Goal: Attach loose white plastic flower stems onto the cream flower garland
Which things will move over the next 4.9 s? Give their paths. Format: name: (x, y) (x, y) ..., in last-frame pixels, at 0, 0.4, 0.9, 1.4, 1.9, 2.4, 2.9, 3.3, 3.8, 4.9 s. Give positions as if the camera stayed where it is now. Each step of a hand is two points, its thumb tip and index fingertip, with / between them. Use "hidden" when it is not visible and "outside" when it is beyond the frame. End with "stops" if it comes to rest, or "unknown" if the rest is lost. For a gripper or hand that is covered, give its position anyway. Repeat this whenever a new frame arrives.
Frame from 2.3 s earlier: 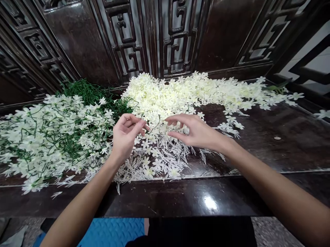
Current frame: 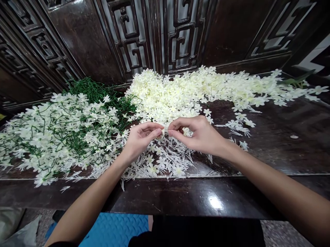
thin green plastic stem: (155, 130) (157, 131) (157, 132) (157, 132) (163, 124) (163, 125) (162, 127) (163, 128) (162, 131) (163, 135)
small cream plastic flower: (166, 130) (165, 130) (165, 132) (167, 131) (173, 122) (173, 125) (171, 127) (170, 127) (168, 129) (167, 135)
left hand: (164, 131)/(164, 129) (165, 134)/(166, 130) (165, 135)/(168, 130) (165, 135)/(167, 131) (159, 136)/(164, 115) (161, 132)/(154, 123) (164, 135)/(161, 132) (163, 133)/(166, 129) (161, 128)/(162, 131) (165, 135)/(168, 142)
right hand: (171, 133)/(165, 135) (167, 136)/(164, 133) (171, 134)/(164, 138) (165, 142)/(160, 129) (170, 127)/(172, 127) (171, 128)/(173, 128) (170, 130)/(172, 131) (169, 130)/(171, 131) (169, 134)/(169, 133) (170, 135)/(166, 141)

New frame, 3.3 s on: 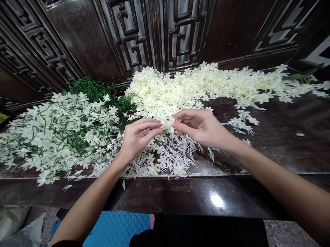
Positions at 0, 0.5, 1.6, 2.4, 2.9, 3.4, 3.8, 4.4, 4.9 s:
thin green plastic stem: (163, 126) (163, 130) (164, 133) (163, 134) (163, 132) (164, 132) (164, 135) (140, 120) (153, 127)
small cream plastic flower: (171, 126) (168, 128) (167, 133) (167, 137) (168, 132) (167, 134) (168, 132) hidden hidden
left hand: (163, 132)/(166, 128) (161, 126)/(162, 130) (165, 133)/(169, 141) (165, 136)/(168, 142) (163, 134)/(166, 136) (165, 134)/(166, 139) (164, 138)/(166, 144) (146, 118)/(134, 117) (160, 128)/(162, 125)
right hand: (169, 129)/(172, 129) (169, 132)/(169, 132) (170, 134)/(167, 140) (169, 138)/(166, 142) (167, 144)/(163, 133) (169, 136)/(166, 141) (166, 142)/(170, 145) (164, 146)/(162, 147) (169, 133)/(163, 134)

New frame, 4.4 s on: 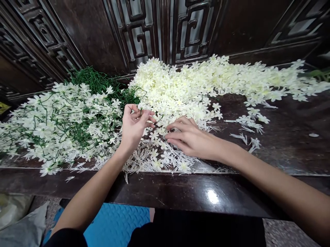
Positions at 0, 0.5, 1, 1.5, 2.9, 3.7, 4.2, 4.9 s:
thin green plastic stem: (144, 114) (158, 122) (160, 125) (155, 120) (162, 124) (159, 118) (162, 119) (166, 126)
small cream plastic flower: hidden (170, 124) (168, 125) (165, 121) (170, 124) (176, 123) (175, 130) (174, 125)
left hand: (151, 111)/(138, 111) (165, 123)/(168, 120) (169, 128)/(169, 124) (164, 122)/(163, 117) (171, 128)/(173, 123) (168, 126)/(166, 115) (164, 120)/(159, 104) (173, 134)/(175, 121)
right hand: (169, 142)/(166, 142) (174, 129)/(168, 129) (169, 130)/(173, 130) (177, 129)/(174, 132) (173, 128)/(167, 128) (175, 122)/(176, 124) (171, 130)/(172, 132) (174, 125)/(171, 126)

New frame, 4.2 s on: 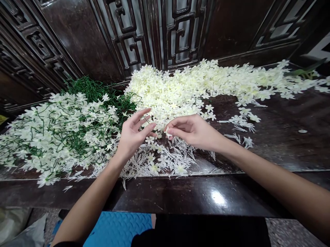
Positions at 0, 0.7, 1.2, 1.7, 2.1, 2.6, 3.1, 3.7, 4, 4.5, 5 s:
thin green plastic stem: (156, 124) (160, 130) (163, 125) (164, 129) (165, 130) (165, 131) (165, 132) (164, 131) (165, 132) (166, 132) (160, 124)
small cream plastic flower: (169, 134) (168, 129) (170, 127) (169, 129) (169, 131) (168, 129) (168, 136) (167, 133) (168, 135) (168, 137) (165, 124)
left hand: (157, 125)/(153, 109) (167, 138)/(169, 125) (162, 131)/(166, 129) (161, 131)/(164, 133) (162, 132)/(164, 136) (163, 134)/(167, 139) (158, 134)/(165, 136) (164, 134)/(166, 140) (162, 135)/(166, 140) (159, 134)/(164, 137) (156, 127)/(160, 124)
right hand: (165, 135)/(166, 136) (167, 129)/(165, 130) (170, 127)/(168, 129) (170, 128)/(167, 131) (171, 129)/(167, 133) (178, 131)/(164, 134) (168, 134)/(167, 140) (172, 133)/(162, 135) (171, 134)/(165, 139) (165, 136)/(170, 142) (167, 128)/(163, 126)

